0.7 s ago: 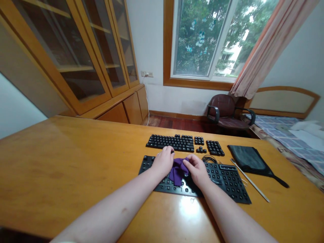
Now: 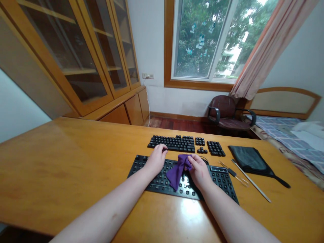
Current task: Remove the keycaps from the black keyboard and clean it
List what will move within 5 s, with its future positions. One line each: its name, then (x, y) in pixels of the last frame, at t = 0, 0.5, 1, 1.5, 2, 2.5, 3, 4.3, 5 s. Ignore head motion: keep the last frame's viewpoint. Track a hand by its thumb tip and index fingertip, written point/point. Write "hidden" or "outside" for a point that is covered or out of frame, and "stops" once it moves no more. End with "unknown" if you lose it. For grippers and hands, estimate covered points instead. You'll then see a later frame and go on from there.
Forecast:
purple cleaning cloth: (178, 171) (180, 165) (181, 168) stops
black keycap: (166, 150) (178, 156) (184, 158) (184, 158) (184, 158) (184, 158) (184, 156) (185, 157) hidden
left hand: (166, 151)/(168, 150) (177, 157)/(179, 153) (181, 159)/(186, 155) (183, 159)/(184, 159) (183, 159)/(184, 158) (183, 160)/(185, 155) (183, 159)/(182, 156) (183, 158)/(185, 156) (182, 161)/(186, 157)
right hand: (189, 156)/(189, 159) (185, 161)/(183, 155) (185, 161)/(184, 155) (184, 162)/(183, 159) (184, 162)/(183, 159) (186, 159)/(185, 158) stops

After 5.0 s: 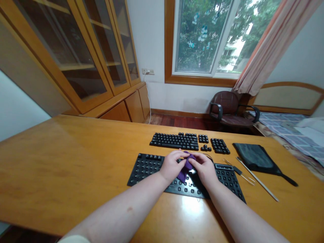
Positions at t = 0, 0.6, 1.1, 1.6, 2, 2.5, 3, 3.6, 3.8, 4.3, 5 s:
purple cleaning cloth: (185, 167) (187, 167) (187, 167) (187, 167) (185, 167) (188, 175) stops
black keycap: hidden hidden (187, 156) (186, 156) (178, 151) (172, 151) (171, 157) (169, 159) hidden hidden hidden
left hand: (186, 159)/(190, 156) (187, 160)/(190, 157) (186, 159)/(190, 154) (185, 158)/(189, 153) (178, 151)/(180, 147) (172, 151)/(177, 148) (171, 158)/(176, 155) (170, 160)/(176, 158) (170, 160)/(174, 157) (173, 158)/(173, 158) (170, 159)/(170, 159)
right hand: (189, 159)/(189, 154) (190, 158)/(189, 157) (193, 155)/(191, 155) (193, 156)/(191, 156) (194, 155)/(191, 156) (191, 166)/(193, 170) (191, 164)/(192, 168) stops

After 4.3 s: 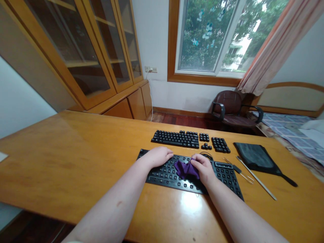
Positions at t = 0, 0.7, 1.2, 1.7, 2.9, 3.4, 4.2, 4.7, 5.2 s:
purple cleaning cloth: (187, 170) (187, 170) (187, 169) (186, 169) (185, 164) (186, 164) (184, 165) stops
black keycap: (181, 132) (181, 132) (181, 132) (182, 130) (185, 151) (184, 153) (183, 157) stops
left hand: (173, 155)/(174, 156) (171, 156)/(170, 156) (173, 137)/(173, 139) (182, 130)/(182, 130) (182, 153)/(186, 149) (185, 161)/(189, 157) (184, 159)/(184, 158) stops
right hand: (190, 160)/(192, 165) (190, 160)/(191, 165) (190, 160)/(192, 165) (190, 160)/(192, 165) (192, 155)/(190, 156) (192, 157)/(187, 155) (187, 161)/(186, 156) (187, 160)/(188, 158) (187, 160)/(186, 156)

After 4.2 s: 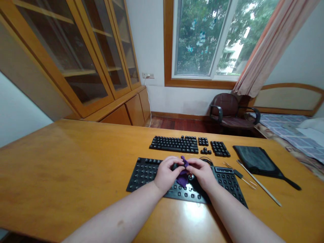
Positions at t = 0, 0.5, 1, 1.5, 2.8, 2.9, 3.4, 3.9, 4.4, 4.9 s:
left hand: (183, 167)/(183, 165) (183, 167)/(183, 165) (183, 167)/(182, 166) (184, 167)/(184, 163) (185, 168)/(184, 163) (185, 168)/(184, 163) (188, 172)/(186, 164) (183, 166)/(184, 160) (184, 167)/(184, 159) (182, 165)/(182, 158)

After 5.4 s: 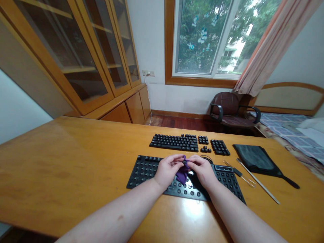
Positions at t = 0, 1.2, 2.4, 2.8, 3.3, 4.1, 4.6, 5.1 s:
left hand: (183, 163)/(184, 155) (185, 167)/(183, 155) (185, 169)/(186, 159) (183, 167)/(184, 158) (184, 168)/(186, 164) (184, 164)/(186, 158) (183, 164)/(187, 158) (185, 166)/(186, 161)

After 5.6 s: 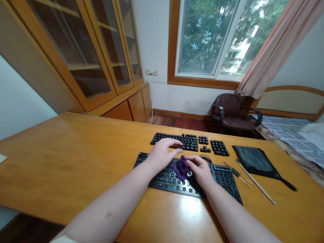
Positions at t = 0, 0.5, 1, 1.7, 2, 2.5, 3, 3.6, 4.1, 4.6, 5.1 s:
black keycap: (181, 147) (176, 149) (173, 155) (173, 156) (173, 155) hidden hidden (172, 155) stops
left hand: (181, 149)/(182, 145) (176, 152)/(176, 149) (176, 161)/(175, 159) (176, 164)/(175, 159) (177, 161)/(175, 158) (177, 156)/(173, 157) (176, 159)/(173, 159) (175, 163)/(173, 159) (177, 162)/(173, 160) (176, 162)/(178, 156) (175, 163)/(178, 157)

